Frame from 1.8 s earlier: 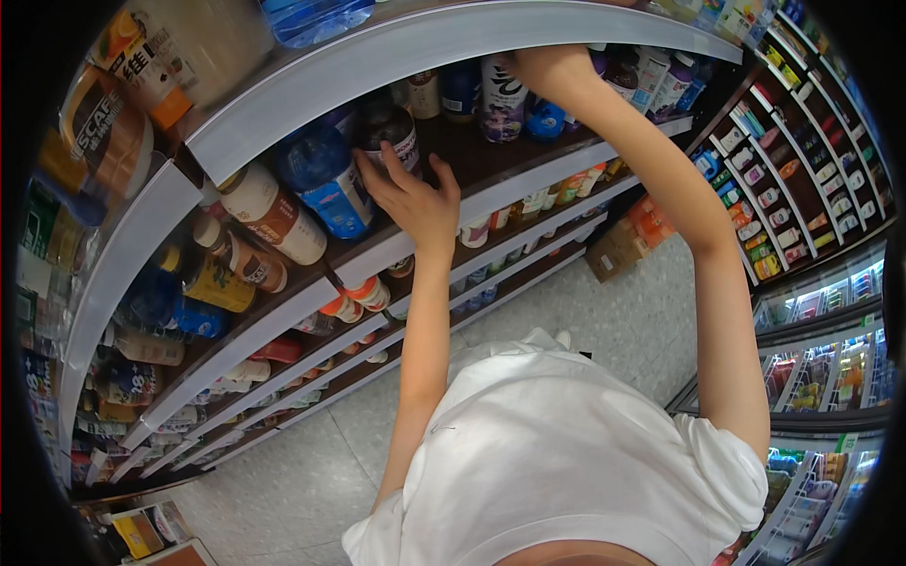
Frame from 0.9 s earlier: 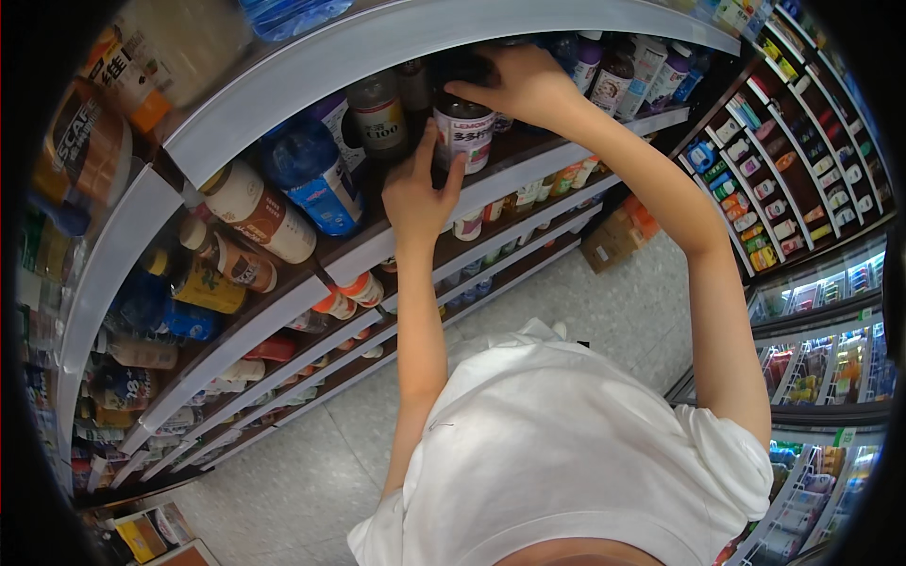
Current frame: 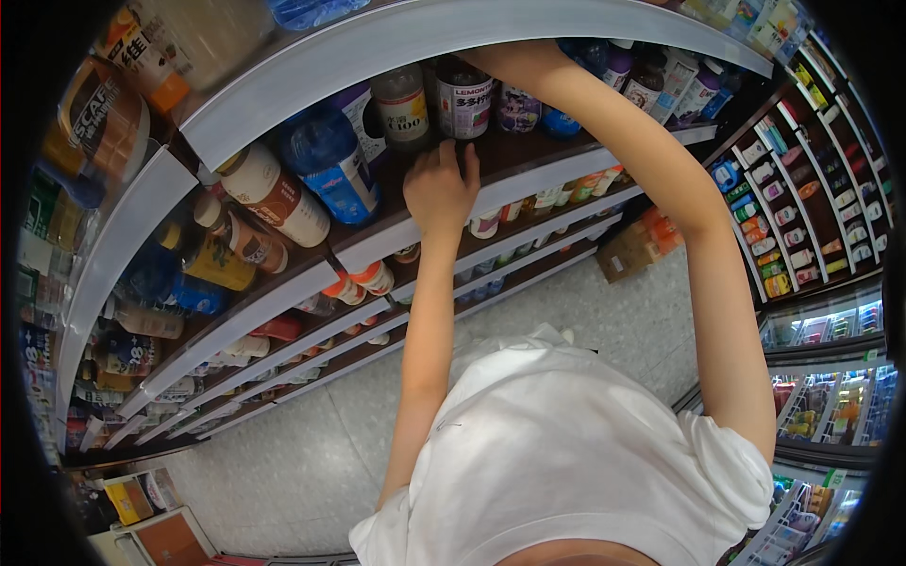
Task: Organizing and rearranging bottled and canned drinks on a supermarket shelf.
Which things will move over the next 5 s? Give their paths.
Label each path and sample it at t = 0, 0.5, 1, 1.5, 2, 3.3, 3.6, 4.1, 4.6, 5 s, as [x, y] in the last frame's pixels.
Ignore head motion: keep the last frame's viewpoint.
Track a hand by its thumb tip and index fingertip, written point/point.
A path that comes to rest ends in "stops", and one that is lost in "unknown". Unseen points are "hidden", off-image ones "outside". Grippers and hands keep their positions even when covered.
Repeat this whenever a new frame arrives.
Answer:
dark lemon drink bottle with lilac label: [463, 99] [472, 116] [472, 116] [472, 116] [472, 116] [472, 116] [472, 116] hidden hidden hidden
cloudy C100 lemon drink bottle: [402, 105] [406, 104] [475, 117] [511, 111] [520, 103] stops
blue sports drink bottle: [333, 170] [333, 170] [333, 170] [335, 164] [392, 133] [415, 123] [401, 113] stops
purple bottle with white cap: [360, 120] [360, 120] [360, 120] [360, 120] [360, 120] [354, 131] [365, 134] [441, 141] [461, 127] [462, 122]
left hand: [468, 148]/[452, 146] [461, 149]/[434, 132] [443, 164]/[405, 154] [378, 188]/[317, 194] [416, 159]/[363, 142] [430, 138]/[409, 129] [407, 149]/[355, 150] [387, 155]/[341, 153] [341, 197]/[292, 209] [313, 188]/[249, 218]
right hand: [439, 34]/[443, 10] [371, 79]/[369, 37] [471, 85]/[475, 31] [498, 62]/[516, 27] [431, 112]/[427, 85] [314, 106]/[305, 62] [315, 114]/[309, 69] [409, 117]/[438, 67] [441, 73]/[443, 21] [349, 119]/[346, 95]

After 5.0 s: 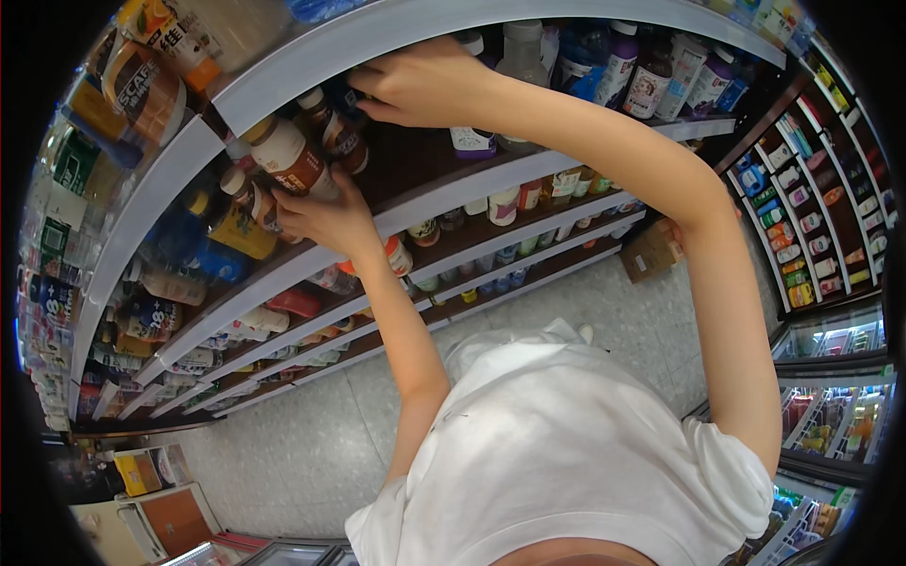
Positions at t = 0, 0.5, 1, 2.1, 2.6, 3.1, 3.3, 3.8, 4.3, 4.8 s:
cream and brown milk tea bottle: [292, 160] [305, 160] [305, 160] [414, 113] [402, 119] [399, 117] [397, 114] [402, 111] stops
brown Nescafe coffee bottle: [337, 133] [349, 141] [382, 106] stops
left hand: [335, 165]/[274, 190] [351, 180]/[296, 190] [350, 179]/[297, 188] [448, 152]/[398, 137] [435, 155]/[383, 142] stops
right hand: [367, 100]/[364, 79] [320, 129]/[299, 100] [352, 94]/[344, 66] [506, 278]/[503, 258] [556, 310]/[556, 298] [529, 377]/[525, 363] [523, 393]/[519, 378] [518, 415]/[512, 395] [522, 429]/[516, 408] [501, 428]/[494, 409]

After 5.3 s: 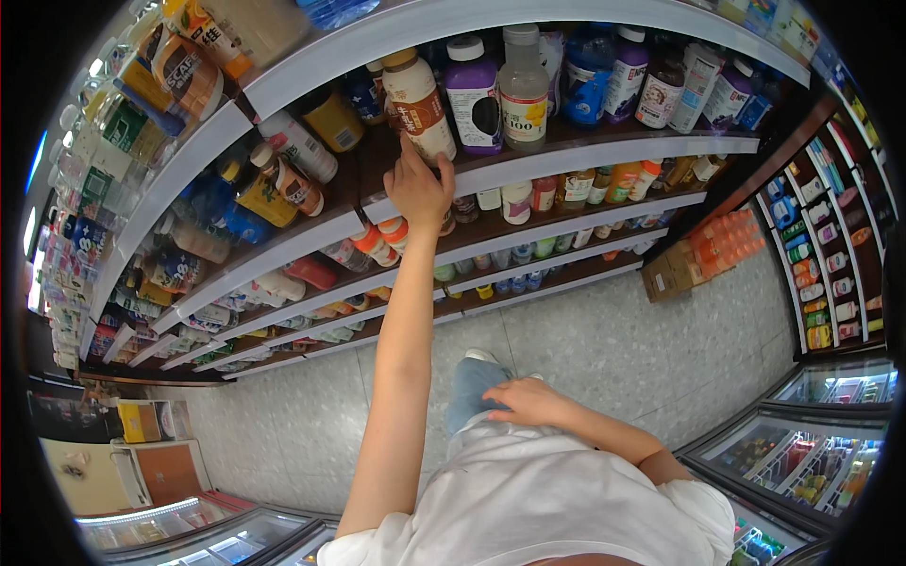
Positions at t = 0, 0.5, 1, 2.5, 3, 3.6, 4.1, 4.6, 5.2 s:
right hand: [492, 418]/[487, 399] [494, 427]/[490, 409] [493, 424]/[488, 405] [488, 439]/[487, 419] [488, 434]/[485, 414] [491, 432]/[489, 413] [489, 421]/[487, 403] stops

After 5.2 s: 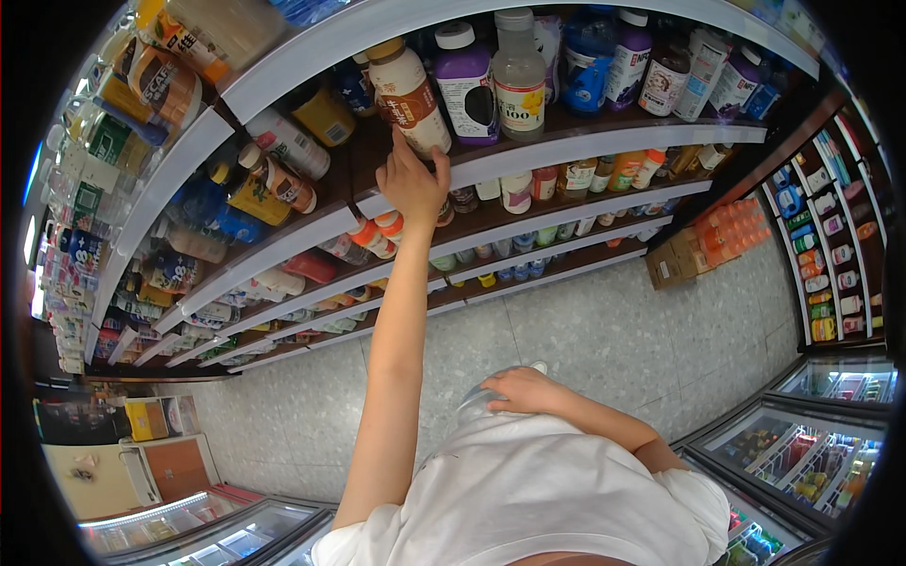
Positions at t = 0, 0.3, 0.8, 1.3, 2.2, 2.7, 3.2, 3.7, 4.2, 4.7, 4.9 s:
brown Nescafe coffee bottle: [282, 181] [282, 181] [282, 181] [282, 181] [282, 181] [280, 178] [340, 140] [371, 116] stops
white and pink AD milk bottle: [292, 144] [292, 144] [292, 144] [292, 144] [292, 144] [292, 144] [292, 144] [292, 144] [299, 112] [345, 110] [338, 119]
left hand: [434, 148]/[395, 127] [435, 149]/[395, 128] [436, 148]/[397, 126] [436, 148]/[397, 127] [401, 198]/[365, 173] [328, 195]/[288, 186] [380, 166]/[339, 141] [385, 126]/[350, 106] [318, 104]/[266, 105] [374, 91]/[324, 70] [347, 94]/[304, 80]
right hand: [490, 408]/[488, 390] [489, 410]/[486, 389] [488, 410]/[484, 389] [479, 410]/[477, 388] [409, 356]/[414, 334] [361, 335]/[367, 319] [372, 352]/[378, 334] [408, 370]/[417, 350] [407, 376]/[415, 358] [402, 376]/[408, 358] [411, 375]/[418, 357]

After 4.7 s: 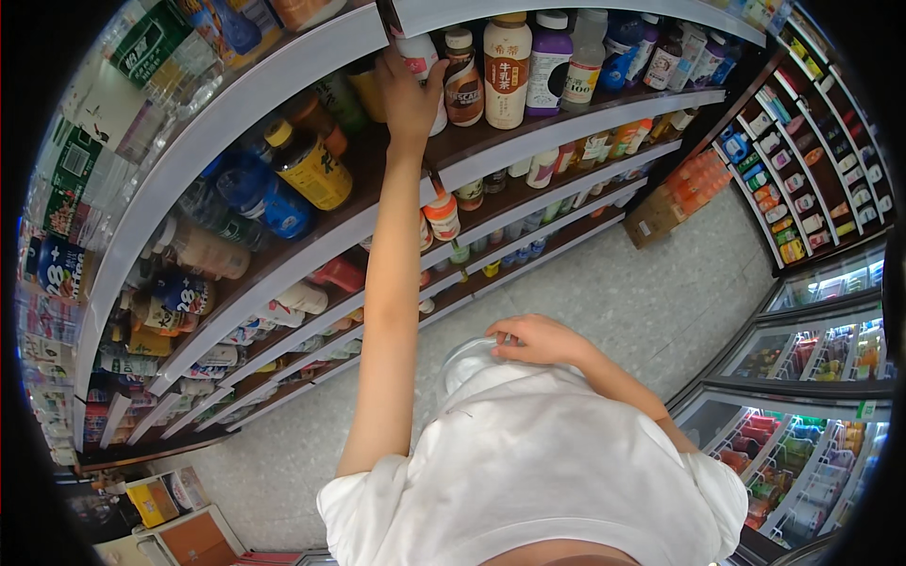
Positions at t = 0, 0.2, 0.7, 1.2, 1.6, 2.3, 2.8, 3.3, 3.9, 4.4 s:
yellow-label lemon tea bottle: [368, 91] [373, 93] [387, 98] [377, 123] [383, 129] [393, 120] [420, 115] [444, 97] stops
yellow-label lemon tea bottle: [310, 167] [310, 167] [310, 167] [310, 167] [310, 167] [310, 167] [310, 167] [310, 167] [310, 178] [369, 141]
left hand: [451, 62]/[394, 37] [431, 60]/[383, 41] [378, 50]/[350, 41] [375, 94]/[341, 85] [396, 94]/[357, 88] [426, 142]/[371, 124] [448, 150]/[399, 122] [475, 132]/[416, 106] [348, 183]/[301, 194] [386, 151]/[337, 146]
right hand: [496, 354]/[491, 336] [506, 350]/[501, 333] [505, 358]/[502, 339] [503, 357]/[499, 339] [498, 353]/[492, 334] [493, 347]/[488, 328] [483, 346]/[478, 329] [491, 337]/[480, 323] [505, 302]/[490, 292] [516, 296]/[499, 292]

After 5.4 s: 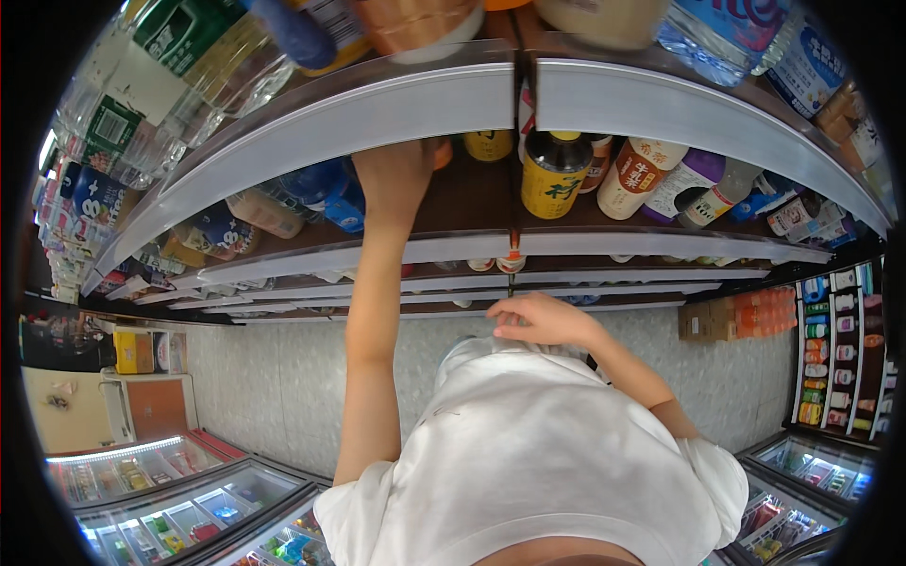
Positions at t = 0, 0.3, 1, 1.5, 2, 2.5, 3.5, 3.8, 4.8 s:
fruit jar with orange lid: [436, 153] [432, 162] [317, 296] [329, 268] [420, 146] [437, 154] hidden hidden hidden
clear bottle with white cap and blue lettering: [374, 162] [374, 162] [384, 160] [416, 165] [461, 189] [427, 186] stops
blue sports drink bottle: [328, 194] [328, 194] [328, 194] [328, 194] [328, 194] [328, 194] [383, 173] [377, 202] [377, 202]
left hand: [439, 125]/[419, 109] [450, 182]/[421, 135] [356, 307]/[284, 303] [366, 276]/[298, 261] [452, 149]/[408, 113] [440, 189]/[403, 155] [428, 226]/[404, 189] [414, 229]/[405, 202] [331, 214]/[301, 203]
right hand: [497, 335]/[491, 317] [466, 256]/[464, 248] [350, 117]/[366, 86] [406, 144]/[438, 111] [477, 144]/[543, 120] [486, 242]/[505, 218] [342, 233]/[341, 221] unknown

